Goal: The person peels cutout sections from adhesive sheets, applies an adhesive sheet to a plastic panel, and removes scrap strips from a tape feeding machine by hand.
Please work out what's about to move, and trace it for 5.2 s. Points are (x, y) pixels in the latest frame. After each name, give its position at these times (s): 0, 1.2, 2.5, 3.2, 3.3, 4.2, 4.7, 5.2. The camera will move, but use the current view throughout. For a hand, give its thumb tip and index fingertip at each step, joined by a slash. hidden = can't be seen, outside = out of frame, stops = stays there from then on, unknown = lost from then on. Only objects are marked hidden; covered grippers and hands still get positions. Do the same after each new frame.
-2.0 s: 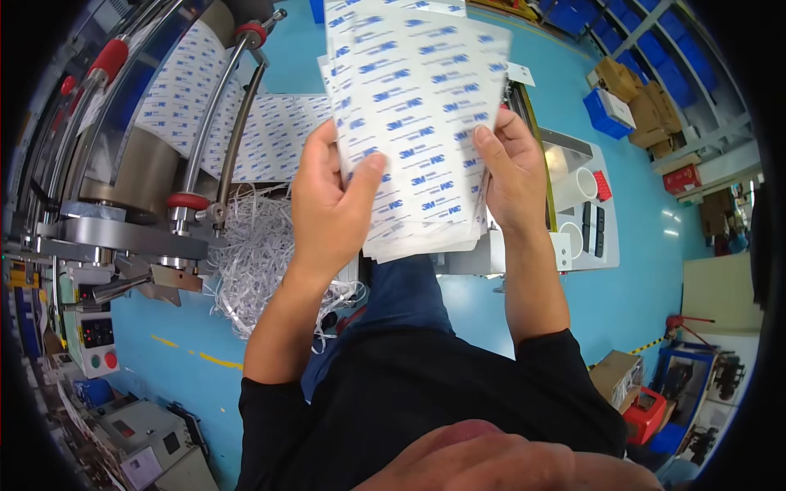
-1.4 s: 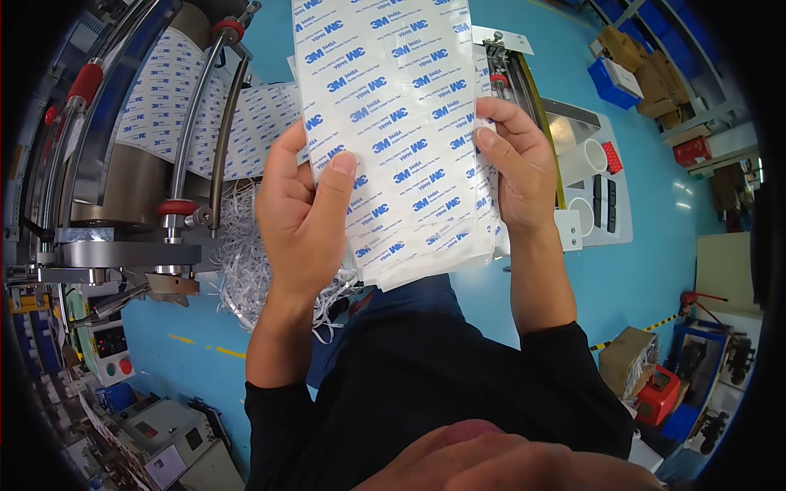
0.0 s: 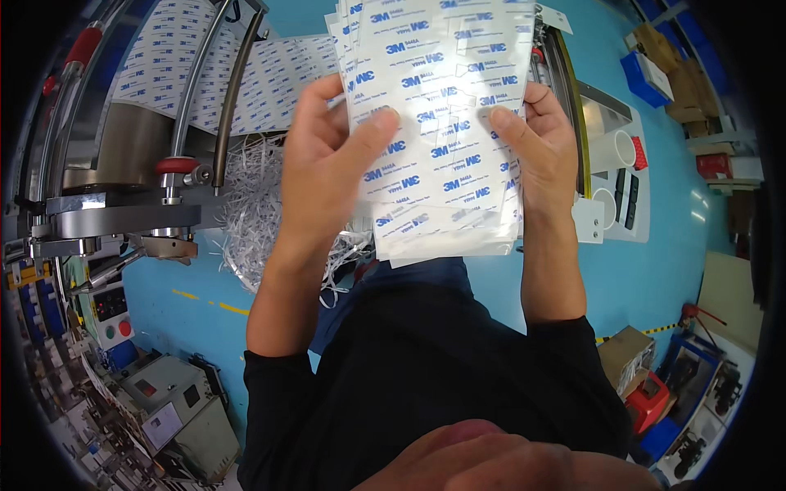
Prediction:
stack of 3M adhesive sheets: (436, 129) (395, 135) (386, 142) (354, 140) (357, 137) (326, 139) (319, 139) (335, 137)
left hand: (383, 114)/(365, 79) (310, 104)/(330, 83) (307, 126)/(331, 111) (274, 124)/(294, 115) (274, 126)/(294, 116) (242, 123)/(259, 107) (224, 117)/(247, 101) (275, 115)/(292, 101)
right hand: (500, 107)/(498, 92) (606, 120)/(599, 94) (498, 129)/(485, 117) (477, 157)/(484, 136) (473, 159)/(482, 137) (491, 147)/(516, 137) (513, 150)/(499, 146) (454, 146)/(457, 141)

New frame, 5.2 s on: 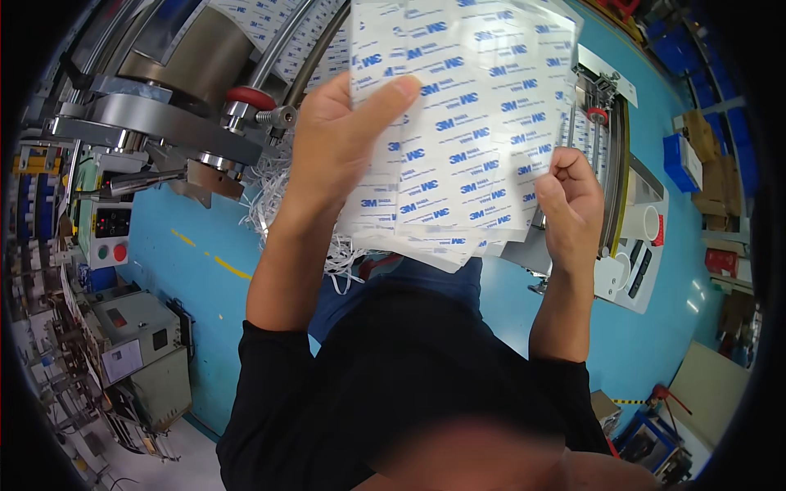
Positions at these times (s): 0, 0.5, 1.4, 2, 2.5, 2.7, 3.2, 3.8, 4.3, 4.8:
stack of 3M adhesive sheets: (448, 129) (442, 123) (454, 116) (467, 176) (467, 188) (460, 169) (433, 164) (451, 152) (458, 153) (482, 161)
3M adhesive sheet: hidden (599, 130) (620, 150) (604, 162) (621, 173) (599, 171) (595, 155) (672, 207) (612, 172) (624, 175)
left hand: (410, 85)/(420, 79) (396, 92)/(405, 79) (382, 91)/(396, 85) (404, 142)/(434, 136) (405, 157)/(428, 148) (397, 160)/(420, 150) (392, 160)/(416, 149) (390, 146)/(413, 137) (399, 144)/(425, 139) (427, 149)/(440, 141)
right hand: (542, 176)/(543, 172) (622, 179)/(609, 165) (642, 194)/(631, 182) (630, 193)/(621, 188) (643, 201)/(631, 172) (630, 197)/(624, 194) (611, 212)/(605, 207) (686, 232)/(679, 228) (626, 191)/(620, 197) (636, 208)/(636, 195)

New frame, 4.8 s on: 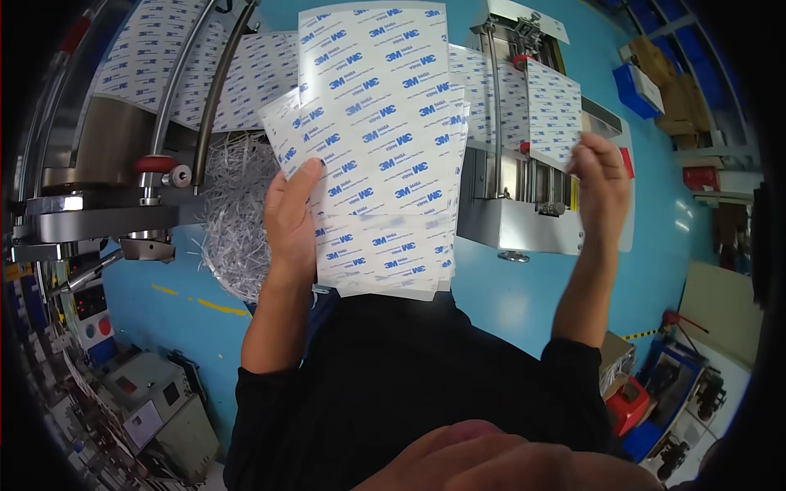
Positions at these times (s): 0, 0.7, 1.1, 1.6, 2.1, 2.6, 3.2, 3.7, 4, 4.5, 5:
stack of 3M adhesive sheets: (378, 153) (392, 181) (407, 179) (410, 184) (411, 186) (365, 216) (395, 174) (389, 177) (384, 181) (384, 184) (357, 156)
3M adhesive sheet: hidden hidden hidden hidden hidden hidden hidden hidden hidden (433, 170) (573, 107)
left hand: (312, 164)/(330, 148) (337, 215)/(335, 184) (375, 236)/(373, 191) (383, 262)/(378, 201) (379, 265)/(377, 205) (370, 246)/(368, 192) (366, 210)/(358, 167) (316, 186)/(333, 158) (317, 185)/(329, 157) (345, 194)/(347, 157) (295, 163)/(296, 138)
right hand: (582, 149)/(578, 135) (472, 109)/(463, 96) (507, 95)/(498, 95) (516, 93)/(502, 90) (528, 92)/(510, 86) (557, 81)/(533, 65) (524, 127)/(503, 108) (496, 134)/(484, 109) (505, 133)/(495, 108) (507, 129)/(497, 108) (605, 80)/(597, 80)

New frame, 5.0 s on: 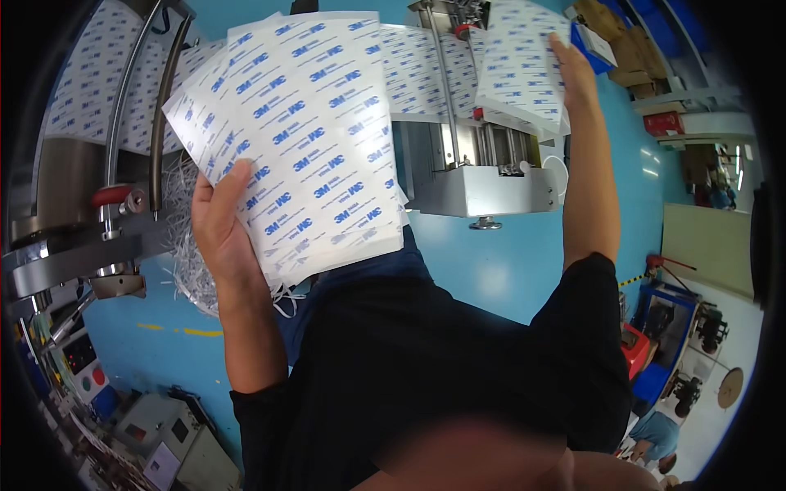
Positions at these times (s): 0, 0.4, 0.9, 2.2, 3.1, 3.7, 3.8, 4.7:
stack of 3M adhesive sheets: (307, 145) (328, 134) (335, 127) (374, 113) (302, 126) (359, 115) (367, 114) (409, 98)
3M adhesive sheet: (522, 64) (500, 79) (501, 74) (501, 74) (501, 74) (501, 74) (501, 74) hidden
left hand: (246, 163)/(244, 138) (259, 138)/(263, 114) (254, 131)/(261, 102) (337, 145)/(323, 112) (259, 163)/(240, 129) (297, 134)/(288, 103) (313, 136)/(316, 108) (316, 113)/(272, 69)
right hand: (552, 37)/(544, 38) (520, 64)/(536, 65) (545, 60)/(539, 47) (455, 98)/(458, 70) (554, 88)/(542, 56) (441, 120)/(429, 94) (441, 119)/(429, 94) (491, 102)/(486, 82)

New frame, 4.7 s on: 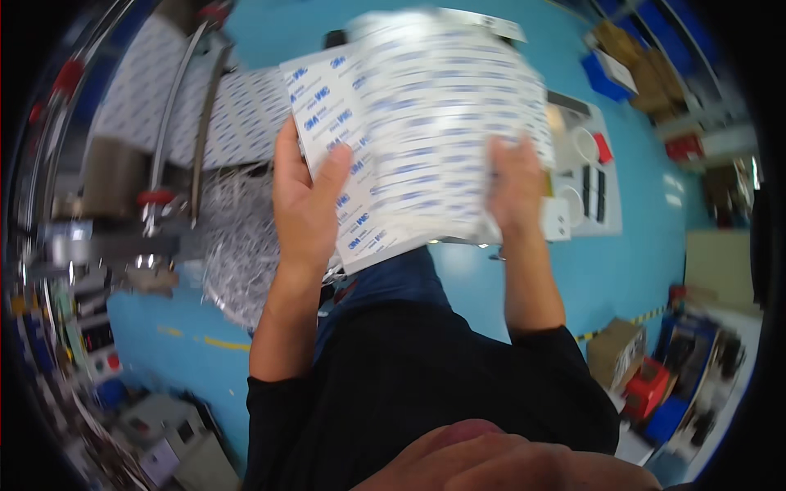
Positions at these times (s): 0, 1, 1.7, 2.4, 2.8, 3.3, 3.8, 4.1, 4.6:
stack of 3M adhesive sheets: (424, 135) (505, 107) stops
3M adhesive sheet: hidden (540, 143) (544, 175) hidden hidden hidden hidden hidden hidden
3M adhesive sheet with die-cut sections: hidden (548, 121) (515, 107) (462, 76) (297, 193) (260, 275) (265, 259) (259, 255) (267, 231)
left hand: (338, 148)/(303, 107) (511, 226)/(514, 206) (483, 110)/(459, 89) (413, 103)/(412, 96) (290, 242)/(288, 230) (280, 282)/(293, 251) (285, 270)/(299, 245) (287, 269)/(300, 244) (248, 228)/(247, 213)
right hand: (496, 138)/(493, 118) (559, 147)/(561, 140) (545, 147)/(543, 133) (556, 139)/(553, 130) (433, 189)/(434, 174) (315, 264)/(301, 235) (320, 267)/(305, 223) (323, 272)/(297, 222) (327, 236)/(320, 198)

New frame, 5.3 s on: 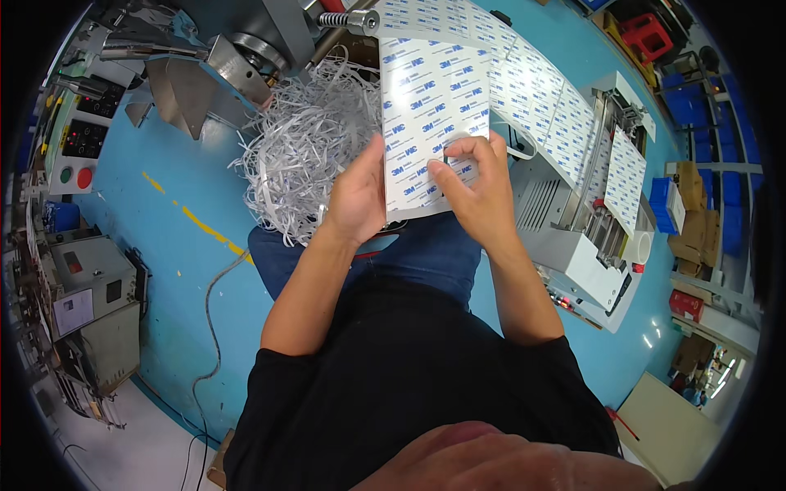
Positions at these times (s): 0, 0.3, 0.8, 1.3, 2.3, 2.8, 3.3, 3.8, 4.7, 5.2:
3M adhesive sheet with die-cut sections: (435, 125) (416, 129) (406, 136) (403, 141) (404, 152) (403, 161) (397, 169) (396, 164) (399, 164) (456, 197)
left hand: (379, 135)/(421, 129) (383, 146)/(418, 138) (374, 128)/(403, 125) (406, 140)/(424, 134) (390, 122)/(413, 115) (383, 120)/(408, 115) (378, 111)/(414, 99) (393, 118)/(408, 108) (373, 90)/(387, 80) (415, 106)/(427, 100)
right hand: (437, 170)/(452, 150) (431, 165)/(449, 145) (435, 150)/(438, 143) (432, 155)/(441, 149) (431, 156)/(426, 135) (423, 156)/(421, 127) (414, 158)/(406, 130) (414, 140)/(424, 112) (416, 134)/(417, 95) (483, 164)/(467, 73)

